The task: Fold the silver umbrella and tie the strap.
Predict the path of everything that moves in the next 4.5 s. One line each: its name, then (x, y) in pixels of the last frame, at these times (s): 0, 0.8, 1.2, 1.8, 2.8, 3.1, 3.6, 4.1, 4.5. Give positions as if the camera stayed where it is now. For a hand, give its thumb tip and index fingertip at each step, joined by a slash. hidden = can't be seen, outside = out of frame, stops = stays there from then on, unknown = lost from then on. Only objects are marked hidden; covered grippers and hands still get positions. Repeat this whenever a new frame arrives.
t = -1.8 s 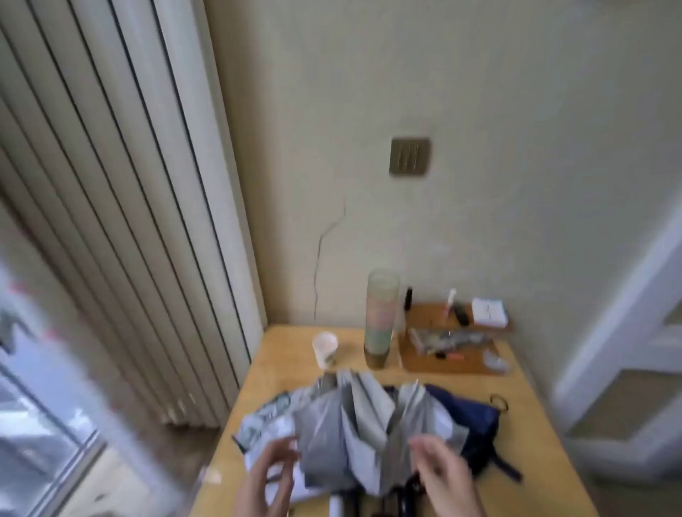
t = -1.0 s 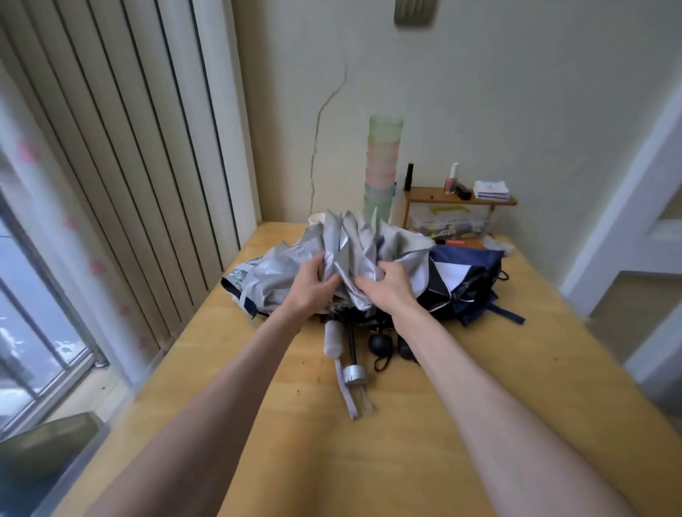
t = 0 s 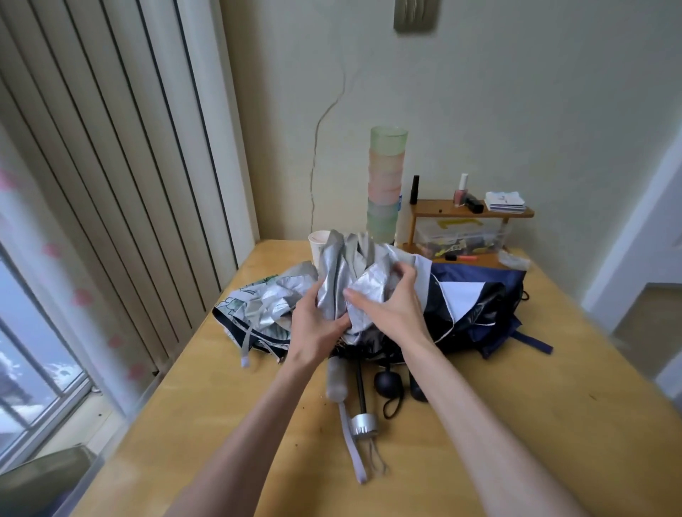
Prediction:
silver folding umbrella: (352, 288) (360, 277) (375, 269) (383, 267) (364, 296) (367, 294) (335, 290) (338, 294) (331, 294)
left hand: (354, 311)/(335, 278) (365, 291)/(322, 241) (360, 299)/(334, 250) (359, 286)/(292, 225) (384, 272)/(388, 268) (400, 298)/(384, 277) (362, 286)/(353, 281) (373, 301)/(366, 295) (365, 308)/(357, 298)
right hand: (345, 293)/(390, 261) (361, 271)/(367, 257) (371, 269)/(388, 249) (390, 265)/(409, 232) (351, 251)/(358, 240) (350, 221)/(361, 232) (351, 311)/(354, 233) (346, 277)/(357, 238) (318, 308)/(344, 222)

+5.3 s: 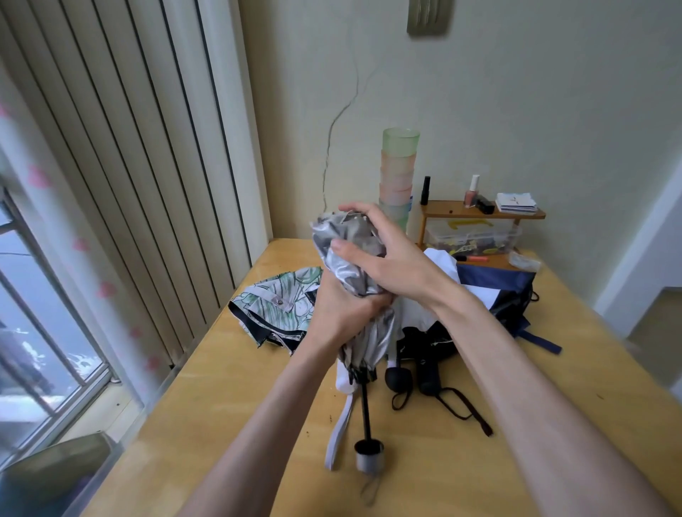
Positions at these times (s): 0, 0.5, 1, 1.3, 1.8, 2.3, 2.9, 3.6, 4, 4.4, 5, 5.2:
silver folding umbrella: (360, 293) (355, 293) (363, 297) (350, 276) (354, 276) (330, 271) (278, 268) (300, 272) (319, 263) (332, 272) (318, 269) (294, 271)
left hand: (378, 293)/(370, 259) (383, 296)/(385, 262) (402, 312)/(349, 238) (370, 276)/(363, 259) (387, 280)/(378, 267) (353, 270)/(341, 256) (288, 245)/(262, 252) (321, 247)/(285, 254) (351, 255)/(316, 246) (362, 271)/(339, 259) (335, 262)/(304, 251) (306, 258)/(262, 254)
right hand: (336, 244)/(341, 208) (349, 253)/(369, 210) (358, 247)/(354, 220) (370, 240)/(375, 188) (367, 288)/(370, 259) (334, 402)/(337, 271) (359, 314)/(351, 284) (356, 277)/(350, 285) (361, 250)/(355, 250) (352, 257)/(348, 257) (354, 309)/(354, 277) (331, 329)/(339, 287)

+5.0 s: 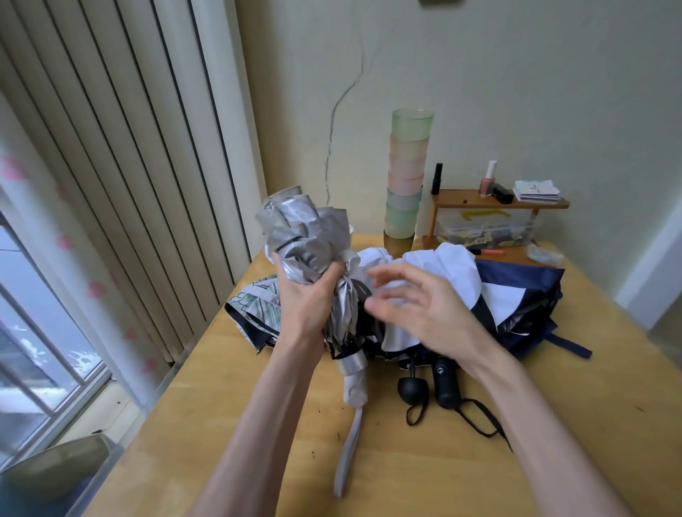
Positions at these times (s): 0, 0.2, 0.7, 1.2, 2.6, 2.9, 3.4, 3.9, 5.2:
silver folding umbrella: (323, 269) (296, 271) (278, 273) (289, 269) (294, 258) (319, 267) (327, 280) (344, 267) (339, 269)
left hand: (342, 261)/(306, 248) (309, 256)/(260, 252) (294, 247)/(240, 259) (311, 251)/(267, 255) (312, 248)/(308, 251) (345, 259)/(349, 275) (340, 268)/(347, 268) (342, 264)/(341, 257) (333, 273)/(325, 263)
right hand: (366, 316)/(364, 278) (339, 339)/(347, 289) (326, 334)/(333, 303) (334, 327)/(339, 317) (348, 302)/(339, 297) (396, 289)/(374, 296) (365, 274)/(366, 290) (435, 249)/(425, 253) (405, 267)/(404, 259)

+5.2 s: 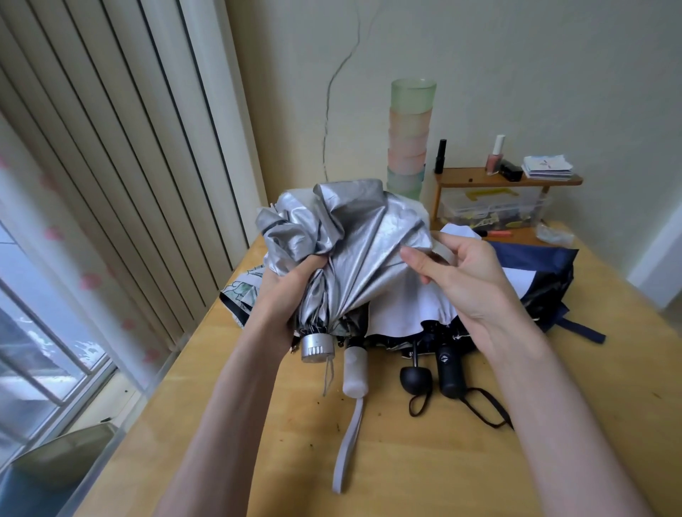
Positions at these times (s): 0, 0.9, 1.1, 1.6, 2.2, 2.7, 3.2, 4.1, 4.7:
silver folding umbrella: (336, 254) (317, 251) (343, 257) (336, 265) (352, 258) (395, 243) (338, 258) (288, 246) (347, 251)
left hand: (329, 258)/(321, 248) (304, 263)/(308, 264) (336, 264)/(341, 265) (338, 270)/(349, 267) (350, 261)/(353, 252) (402, 267)/(376, 211) (350, 266)/(331, 250) (295, 247)/(257, 233) (308, 245)/(330, 239)
right hand: (406, 250)/(405, 242) (418, 232)/(413, 264) (367, 266)/(381, 250) (357, 278)/(363, 256) (352, 256)/(358, 242) (377, 239)/(387, 241) (387, 230)/(387, 256) (454, 210)/(464, 207) (343, 239)/(351, 227)

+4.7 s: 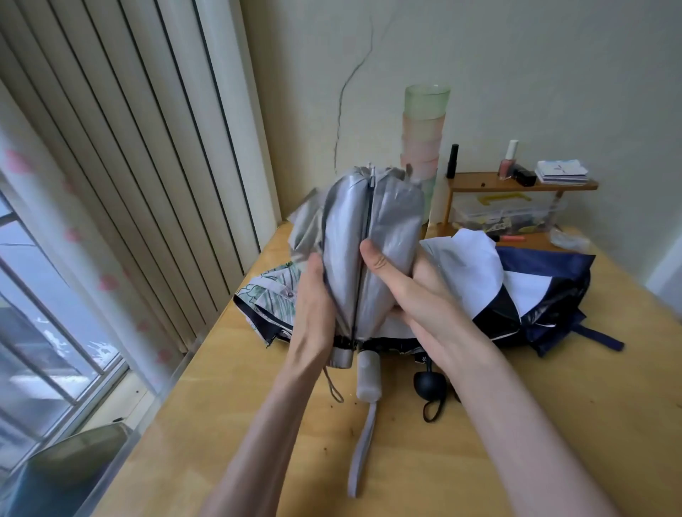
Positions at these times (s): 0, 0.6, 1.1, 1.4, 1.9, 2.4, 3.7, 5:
silver folding umbrella: (362, 256) (391, 245) (372, 253) (326, 243) (321, 250) (303, 252) (288, 260) (261, 236)
left hand: (324, 249)/(345, 243) (377, 257)/(354, 224) (399, 302)/(394, 289) (326, 262)/(334, 273) (316, 266)/(308, 255) (276, 258)/(266, 251) (289, 273)/(230, 226) (276, 262)/(205, 240)
right hand: (360, 243)/(366, 232) (381, 241)/(391, 230) (374, 241)/(369, 225) (392, 252)/(400, 220) (404, 251)/(413, 202) (379, 251)/(398, 248) (401, 295)/(403, 297) (375, 266)/(379, 242)

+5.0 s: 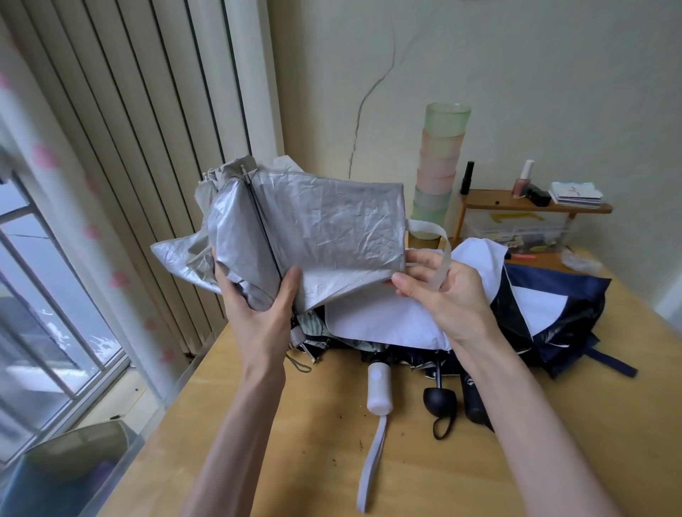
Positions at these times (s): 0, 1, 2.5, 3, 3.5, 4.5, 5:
silver folding umbrella: (282, 243) (326, 271) (377, 275) (372, 281) (321, 261) (312, 263) (312, 261)
left hand: (295, 269)/(227, 244) (372, 344)/(344, 281) (306, 273)/(275, 240) (373, 302)/(359, 285) (313, 273)/(307, 298) (317, 285)/(296, 284) (309, 284)/(290, 296)
right hand: (393, 279)/(398, 256) (364, 221)/(362, 223) (378, 205)/(410, 222) (328, 204)/(365, 211) (401, 264)/(405, 260) (412, 272)/(418, 258) (416, 283)/(418, 245)

